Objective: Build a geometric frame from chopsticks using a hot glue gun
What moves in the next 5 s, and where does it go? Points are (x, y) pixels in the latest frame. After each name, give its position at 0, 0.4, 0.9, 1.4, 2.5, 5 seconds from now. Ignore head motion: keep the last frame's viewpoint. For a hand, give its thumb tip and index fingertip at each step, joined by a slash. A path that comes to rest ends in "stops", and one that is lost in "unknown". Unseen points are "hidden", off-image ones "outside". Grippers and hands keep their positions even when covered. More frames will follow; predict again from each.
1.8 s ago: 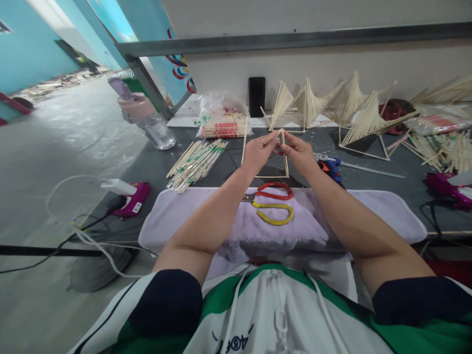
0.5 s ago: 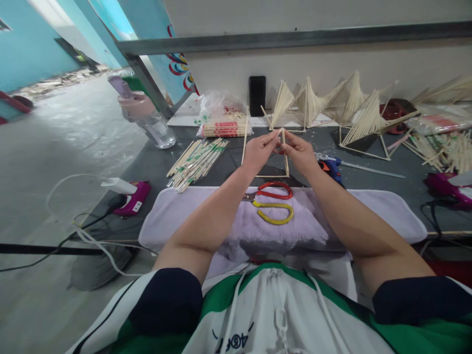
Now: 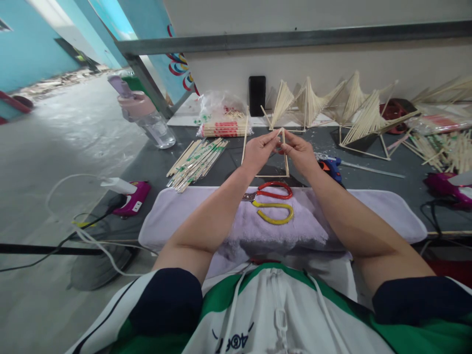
left hand: (279, 138)/(283, 131) (279, 138)/(283, 131) (279, 138)/(283, 131) (278, 139)/(282, 130) (263, 128)/(268, 127) (223, 156)/(227, 150)
right hand: (280, 147)/(278, 130) (280, 147)/(278, 129) (280, 147)/(278, 129) (281, 147)/(279, 128) (282, 146)/(283, 125) (297, 170)/(290, 164)

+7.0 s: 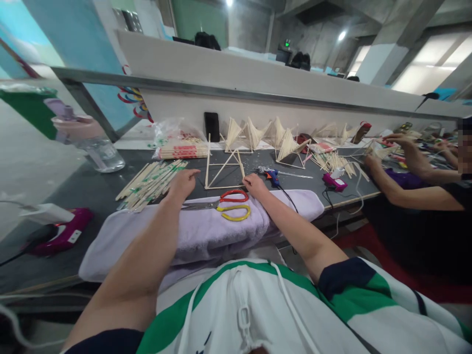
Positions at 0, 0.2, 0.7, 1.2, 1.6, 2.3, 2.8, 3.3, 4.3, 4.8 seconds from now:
blue hot glue gun: (269, 175) (269, 175) (269, 175) (269, 175) (269, 175) (269, 175) (269, 175) (269, 175) (270, 174) (269, 165)
left hand: (193, 177)/(201, 172) (197, 181)/(207, 177) (203, 183)/(209, 178) (213, 188)/(216, 183) (210, 187)/(214, 183) (205, 184)/(209, 180) (199, 180)/(194, 162) (213, 187)/(217, 175) (213, 185)/(214, 172) (212, 185)/(213, 172)
right hand: (244, 181)/(244, 187) (244, 182)/(244, 187) (245, 181)/(244, 185) (246, 170)/(241, 170) (239, 144)/(235, 143) (236, 144)/(237, 144) (226, 183)/(229, 180) (244, 169)/(241, 167) (269, 179)/(276, 181) (267, 171)/(271, 170)

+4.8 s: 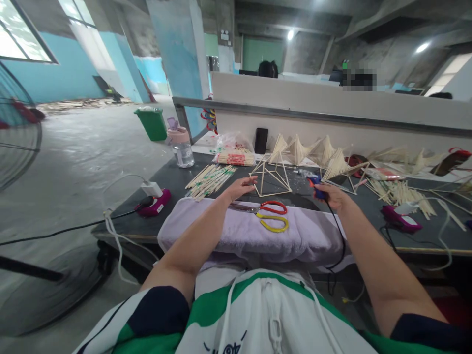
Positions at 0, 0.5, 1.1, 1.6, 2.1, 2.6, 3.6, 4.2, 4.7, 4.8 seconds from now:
blue hot glue gun: (314, 181) (312, 147) (295, 159) (293, 162) (291, 163) (293, 161) (292, 162) (289, 161) (293, 159) (294, 158)
left hand: (256, 189)/(258, 178) (266, 179)/(262, 175) (263, 178)/(263, 179) stops
right hand: (312, 187)/(316, 186) (301, 161)/(304, 155) (283, 168)/(286, 168) (281, 170)/(287, 170) (280, 170)/(284, 170) (281, 170)/(285, 170) (281, 171)/(286, 171) (279, 170)/(287, 169) (283, 168)/(289, 169) (284, 167)/(291, 169)

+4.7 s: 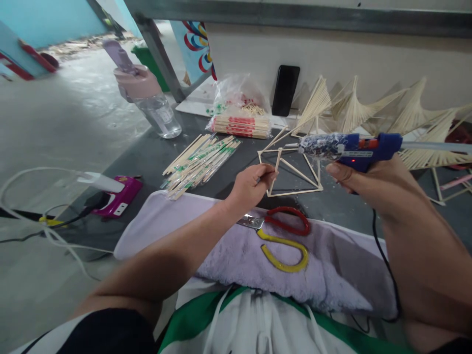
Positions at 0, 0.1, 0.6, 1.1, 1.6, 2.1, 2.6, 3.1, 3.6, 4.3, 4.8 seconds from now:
open chopstick frame with square base: (289, 167) (289, 167) (294, 166) (303, 164) (303, 165) (302, 166) (300, 166) (295, 166) stops
blue hot glue gun: (350, 148) (353, 145) (357, 144) (365, 145) (363, 155) (361, 157) (362, 155) (346, 185) (344, 183) (336, 188) (354, 172)
left hand: (276, 174)/(275, 178) (274, 174)/(275, 177) (302, 196)/(292, 171) (310, 157)/(312, 162) (313, 164)/(310, 179) (314, 166)/(309, 181) (313, 168)/(312, 179) (310, 180)/(313, 167) (314, 193)/(314, 161) stops
right hand: (321, 167)/(333, 166) (324, 164)/(337, 166) (331, 161)/(341, 161) (340, 163)/(351, 167) (339, 173)/(344, 169) (337, 173)/(343, 167) (339, 175)/(346, 169) (324, 194)/(337, 192) (323, 191)/(342, 194) (321, 195)/(339, 199) (325, 182)/(341, 179)

